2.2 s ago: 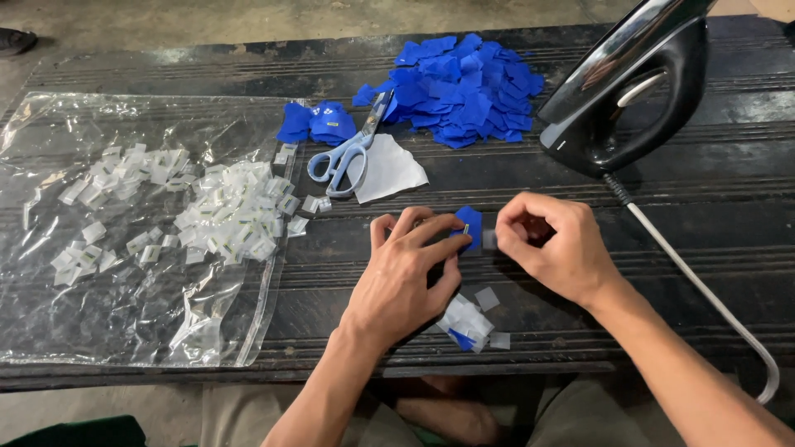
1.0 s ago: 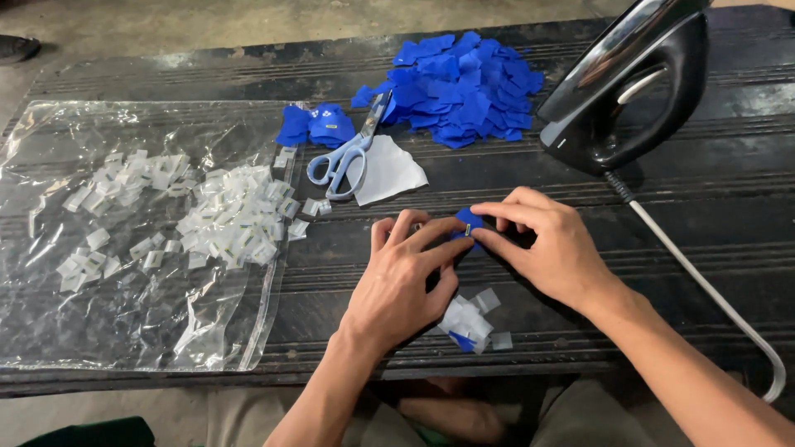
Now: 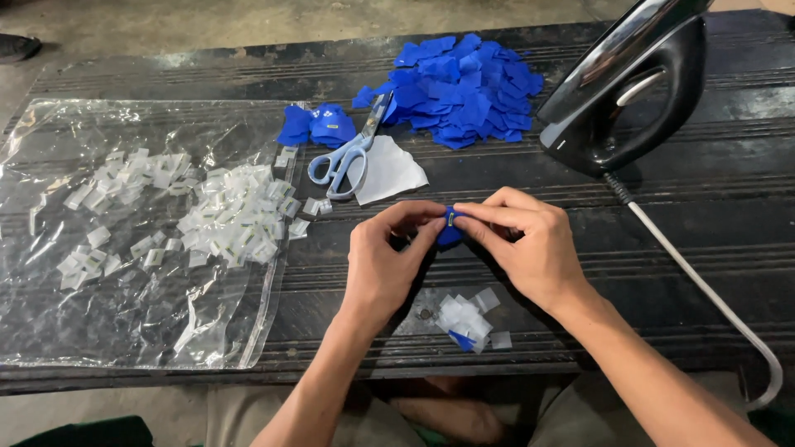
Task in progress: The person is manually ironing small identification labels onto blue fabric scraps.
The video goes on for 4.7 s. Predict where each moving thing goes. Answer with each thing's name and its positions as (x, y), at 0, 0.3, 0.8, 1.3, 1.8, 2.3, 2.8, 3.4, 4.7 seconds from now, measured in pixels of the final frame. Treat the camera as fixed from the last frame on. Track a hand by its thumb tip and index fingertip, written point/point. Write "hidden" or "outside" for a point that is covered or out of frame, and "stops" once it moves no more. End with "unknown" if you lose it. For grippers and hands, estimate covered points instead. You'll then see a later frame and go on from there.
blue fabric scrap with yellowish label: (450, 228) (423, 184) (331, 120) stops
blue fabric scrap: hidden hidden hidden hidden hidden hidden (488, 173) (476, 200) (476, 186)
left hand: (445, 219)/(446, 206) (412, 190)/(412, 174) (332, 128)/(335, 123) (336, 123)/(340, 124) (468, 171)/(476, 148) (501, 165)/(512, 151) (476, 213)/(491, 209) (464, 196)/(471, 187) (470, 181)/(462, 194)
right hand: (461, 215)/(453, 205) (469, 207)/(463, 196) (466, 210)/(460, 205) (465, 209)/(460, 210) (480, 206)/(471, 202) (508, 197)/(497, 197) (516, 196)/(505, 176) (491, 202)/(490, 187) (483, 201)/(486, 194)

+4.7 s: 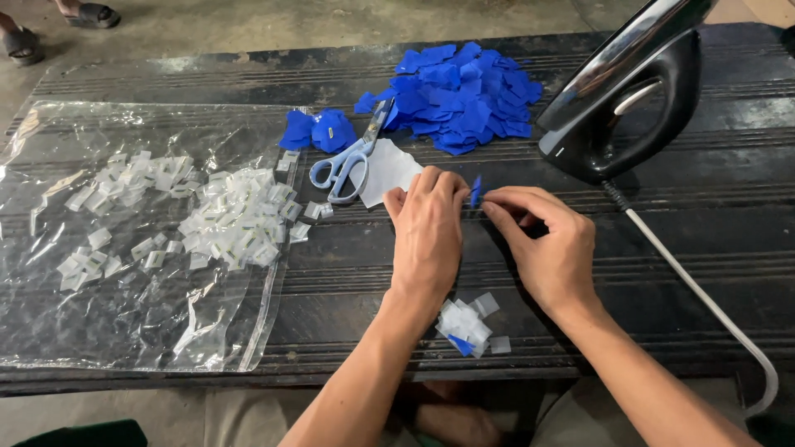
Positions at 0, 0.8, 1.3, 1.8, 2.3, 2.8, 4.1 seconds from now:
blue fabric scrap: (476, 191) (470, 202) (459, 211) (459, 212) (447, 192) (449, 202) (466, 247)
tiny blue fabric sliver: hidden hidden (482, 209) (466, 308) (475, 379) hidden hidden
left hand: (470, 187)/(462, 199) (473, 205)/(471, 212) (455, 197)/(462, 191) (454, 213)/(460, 206) (443, 198)/(448, 187) (456, 213)/(447, 185) (430, 191)/(437, 197)
right hand: (483, 206)/(486, 200) (479, 205)/(473, 200) (486, 208)/(485, 204) (474, 312)/(465, 299) (492, 329)/(491, 331) (465, 212)/(469, 184) (459, 227)/(453, 222)

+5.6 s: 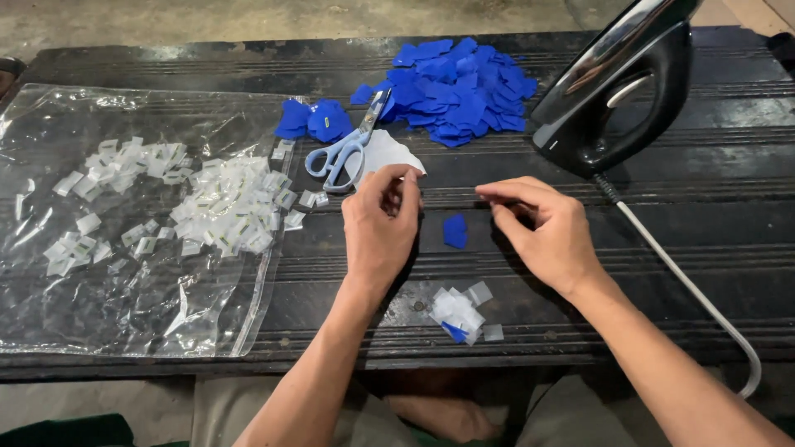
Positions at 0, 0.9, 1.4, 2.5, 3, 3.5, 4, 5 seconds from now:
small translucent label: (320, 199) (321, 196) (322, 195) (312, 183) (461, 221) stops
left hand: (409, 175)/(421, 180) (316, 194)/(300, 167) (324, 201)/(303, 172) (313, 186)/(293, 161) (461, 228)/(452, 173) (459, 230)/(438, 170) (459, 241)/(439, 188) (460, 241)/(429, 183)
right hand: (491, 209)/(477, 192) (468, 217)/(466, 208) (467, 216)/(467, 207) (470, 215)/(468, 203) (467, 226)/(462, 209) (465, 227)/(458, 218) (465, 224)/(457, 217) (465, 224)/(457, 206)

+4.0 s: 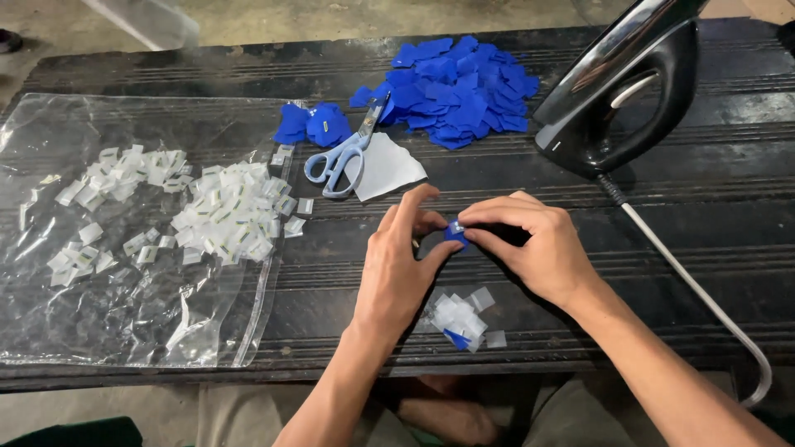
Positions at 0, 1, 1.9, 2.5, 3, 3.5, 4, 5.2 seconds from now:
white paper sheet: (386, 168) (386, 168) (386, 168) (386, 168) (386, 168) (386, 168) (387, 164) (467, 233)
left hand: (459, 248)/(438, 194) (460, 247)/(428, 189) (460, 248)/(427, 190) (460, 248)/(426, 190) (459, 246)/(425, 189) (456, 230)/(427, 188) (408, 198)/(404, 193) (458, 244)/(432, 215)
right hand: (465, 230)/(457, 223) (466, 230)/(456, 212) (467, 228)/(462, 206) (466, 231)/(458, 212) (466, 230)/(461, 203) (466, 229)/(466, 199) (484, 197)/(476, 192) (486, 217)/(491, 200)

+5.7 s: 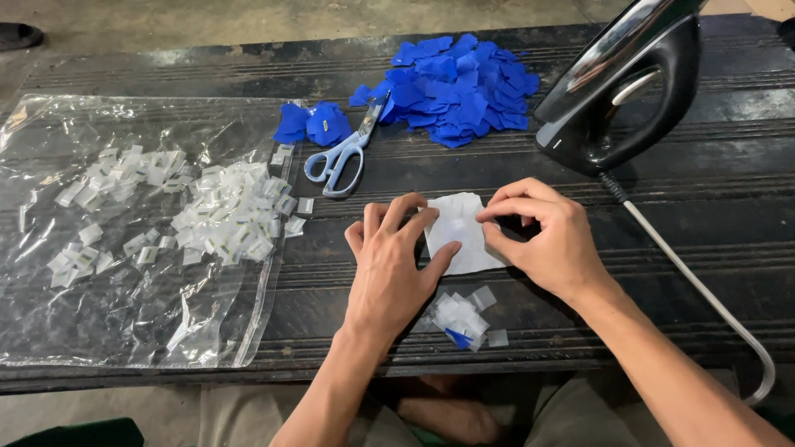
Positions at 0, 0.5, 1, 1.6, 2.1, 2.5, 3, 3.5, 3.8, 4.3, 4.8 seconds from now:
black clothes iron: (622, 84) (622, 84) (622, 84) (616, 79) (594, 192) (588, 199) (590, 198) (586, 198) (591, 199) (585, 200) (594, 176)
right hand: (481, 225)/(481, 218) (479, 226)/(481, 217) (626, 115)/(691, 124) (661, 68)/(664, 98) (545, 133)/(595, 160) (530, 160)/(580, 172) (532, 159)/(579, 173) (533, 159)/(579, 175) (538, 159)/(583, 177) (533, 157)/(578, 174) (594, 104)/(605, 120)

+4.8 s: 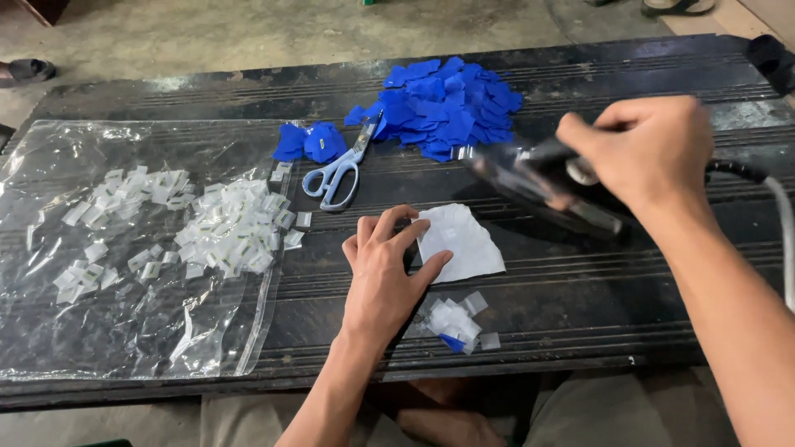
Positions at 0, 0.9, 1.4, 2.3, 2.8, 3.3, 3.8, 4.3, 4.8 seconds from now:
blue fabric scrap: hidden hidden hidden (451, 245) (447, 243) (448, 239) (446, 235) (448, 231) (451, 220)
small translucent label: hidden hidden hidden (450, 233) (447, 233) (447, 231) (446, 229) (449, 227) (452, 214)
white paper sheet: (458, 243) (458, 241) (459, 240) (439, 210) (378, 190) (374, 182) stops
black clothes iron: (574, 184) (605, 109) stops
left hand: (448, 257)/(431, 231) (449, 256)/(431, 230) (479, 286)/(457, 245) (424, 225)/(425, 226) (378, 220)/(381, 216) (389, 219)/(396, 190) (444, 244)/(438, 227) (446, 242)/(443, 222) (446, 227)/(445, 213)
right hand: (570, 118)/(581, 133) (676, 96)/(644, 121) (499, 194)/(498, 191) (476, 238)/(456, 232) (471, 236)/(457, 235) (466, 229)/(456, 214) (452, 240)/(448, 219) (456, 235)/(451, 215) (456, 228)/(460, 215)

